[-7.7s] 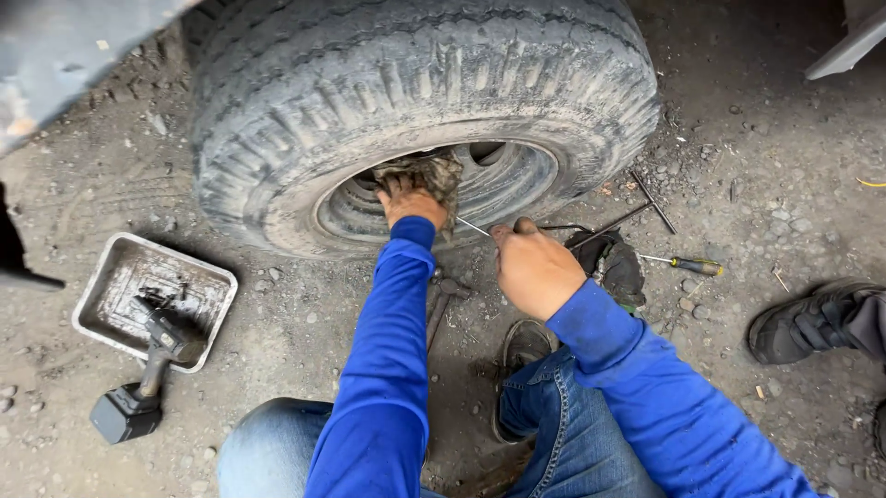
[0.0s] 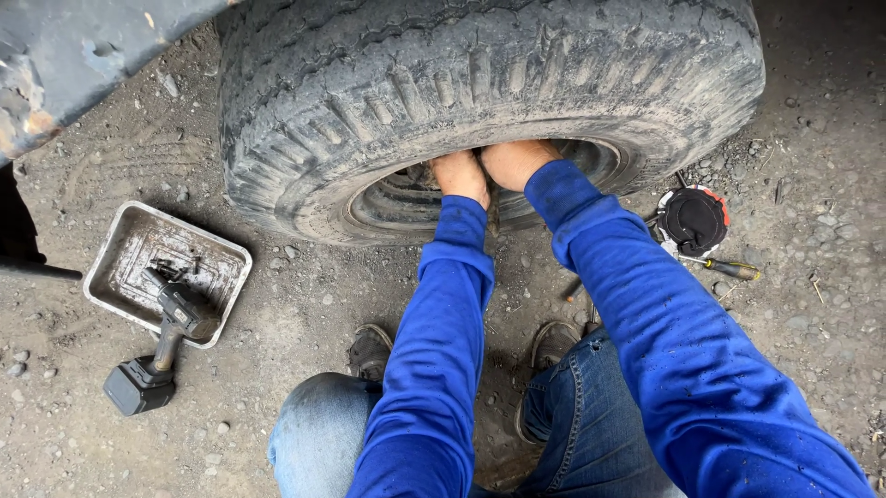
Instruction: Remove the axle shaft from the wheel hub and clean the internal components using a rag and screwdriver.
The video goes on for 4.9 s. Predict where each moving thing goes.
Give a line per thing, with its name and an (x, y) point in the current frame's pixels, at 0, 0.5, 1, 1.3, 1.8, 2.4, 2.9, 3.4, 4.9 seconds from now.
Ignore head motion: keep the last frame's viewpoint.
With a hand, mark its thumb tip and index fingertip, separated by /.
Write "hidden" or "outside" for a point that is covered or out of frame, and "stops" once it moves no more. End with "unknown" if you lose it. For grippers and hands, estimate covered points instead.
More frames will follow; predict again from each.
right hand: (476, 129)/(490, 131) (475, 131)/(489, 132) (482, 145)/(491, 144) (480, 143)/(489, 146) (481, 137)/(488, 139) (484, 133)/(489, 132) (478, 131)/(483, 129) (478, 136)/(485, 139) (494, 154)/(490, 145)

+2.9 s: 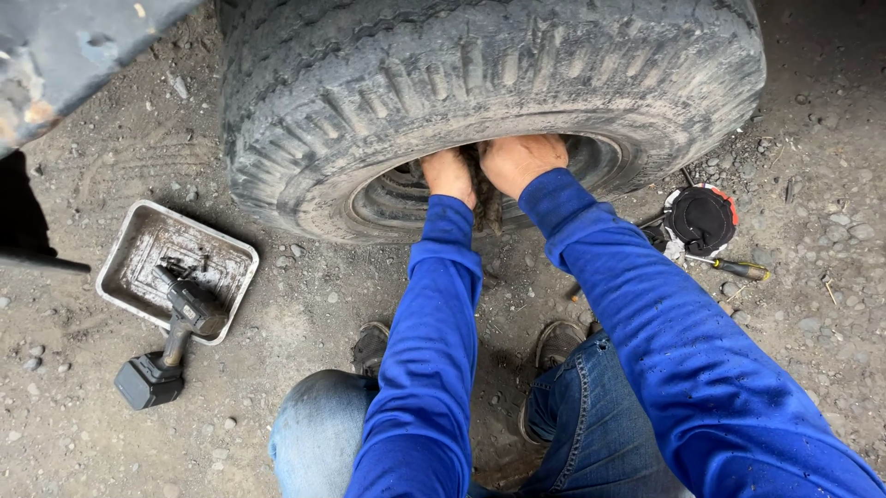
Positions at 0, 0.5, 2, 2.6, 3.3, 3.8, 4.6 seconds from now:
dirty rag: (483, 191) (481, 190) (484, 185) (436, 166) stops
small thin metal pick: hidden hidden (491, 141) (517, 135) hidden hidden hidden
left hand: (462, 129)/(462, 120) (464, 126)/(468, 118) (468, 136)/(475, 133) (495, 128)/(503, 126) (495, 129)/(502, 130) (486, 127)/(491, 129) (483, 119)/(486, 124)
right hand: (484, 130)/(489, 128) (484, 135)/(491, 138) (500, 153)/(496, 144) (522, 147)/(518, 138) (520, 147)/(520, 150) (500, 136)/(500, 133) (494, 125)/(495, 119)

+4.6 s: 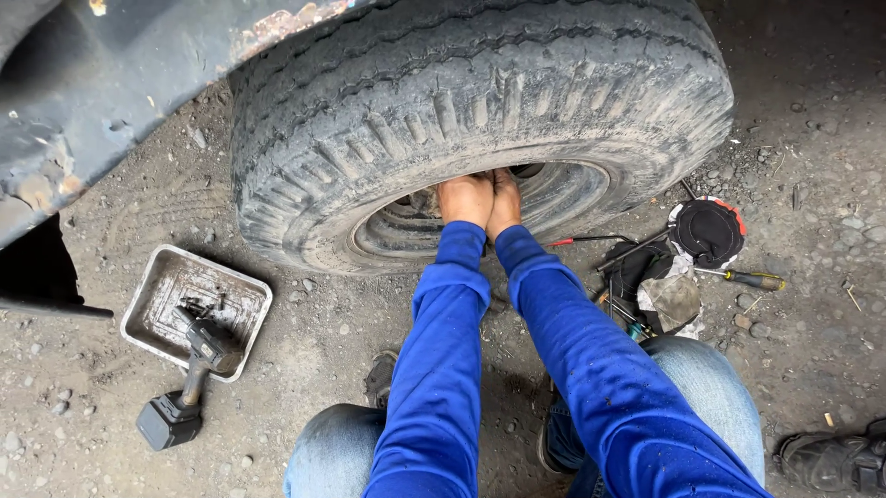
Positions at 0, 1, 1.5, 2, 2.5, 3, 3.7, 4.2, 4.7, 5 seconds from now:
dirty rag: (426, 199) (430, 197) (458, 220) (453, 204) (456, 194) (454, 195) (458, 189) (445, 183) stops
left hand: (473, 155)/(476, 158) (455, 214)/(451, 199) (445, 187)/(427, 186) (441, 178)/(424, 186) (435, 179)/(432, 188) (428, 187)/(427, 199) (452, 188)/(440, 206) (459, 178)/(449, 202) stops
right hand: (483, 159)/(485, 153) (470, 173)/(462, 177) (464, 163)/(462, 149) (466, 158)/(462, 152) (462, 158)/(460, 150) (457, 157)/(458, 146) (465, 158)/(460, 151) (471, 152)/(466, 146) stops

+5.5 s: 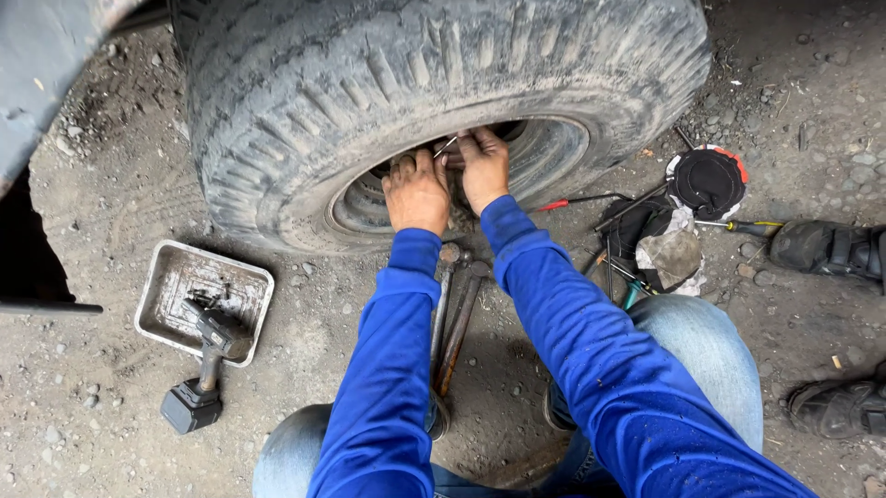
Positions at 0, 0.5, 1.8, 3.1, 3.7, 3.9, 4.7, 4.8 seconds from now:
dirty rag: (451, 177) (434, 175) (434, 166) (457, 178) stops
small thin metal pick: (446, 145) hidden hidden (469, 265) (407, 325) (415, 318) (474, 224) (478, 210)
long screwdriver with dark handle: (630, 275) (630, 275) (630, 275) (630, 275) (637, 282) (630, 278) (650, 288) (654, 291)
left hand: (443, 159)/(425, 163) (420, 198)/(416, 203) (417, 193)/(412, 205) (465, 285)/(436, 286) (401, 346)/(380, 370) (409, 339)/(388, 361) (476, 239)/(454, 234) (479, 223)/(451, 218)
right hand: (457, 134)/(450, 135) (465, 155)/(467, 138) (463, 152)/(472, 119) (713, 326)/(708, 317) (672, 302)/(671, 298) (670, 300)/(662, 304) (680, 300)/(684, 307) (691, 313)/(695, 320)

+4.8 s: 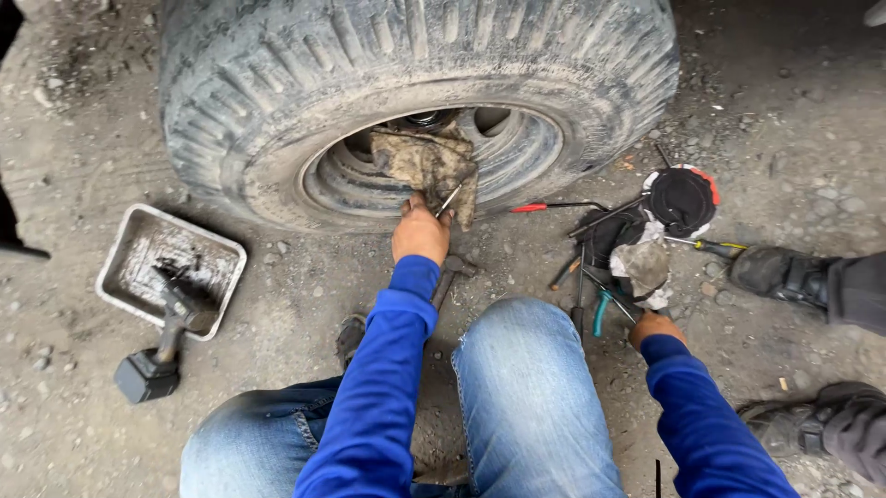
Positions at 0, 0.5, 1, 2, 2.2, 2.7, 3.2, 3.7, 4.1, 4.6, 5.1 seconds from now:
dirty rag: (429, 163) (431, 180) (419, 224) (415, 157) (425, 161) (416, 157) (426, 166) (428, 174) (392, 179) (392, 169) (392, 168)
small thin metal pick: (448, 201) (372, 185) (330, 205) (443, 160) (434, 158) (411, 153) (396, 163) (378, 165) (415, 153) (412, 137) (412, 136)
long screwdriver with dark handle: (616, 300) (695, 329) (532, 217) (538, 207) (526, 208) (486, 208) (566, 237) (513, 195) (475, 166) (471, 159) (468, 162)
left hand: (448, 213)/(422, 205) (401, 194)/(401, 194) (397, 216)/(385, 197) (444, 178)/(430, 187) (444, 192)/(433, 197) (422, 182)/(418, 187) (408, 192)/(408, 198) (398, 181)/(398, 190) (436, 157)/(441, 151) (448, 143)/(448, 133) (450, 141)/(448, 132)
right hand: (645, 323)/(649, 330) (692, 382)/(690, 365) (491, 308)/(504, 290) (518, 271)/(527, 249) (499, 241)/(505, 222) (484, 241)/(478, 233) (520, 278)/(507, 291) (520, 264)/(505, 271) (464, 217)/(464, 184) (455, 197)/(452, 167) (451, 192)/(447, 162)

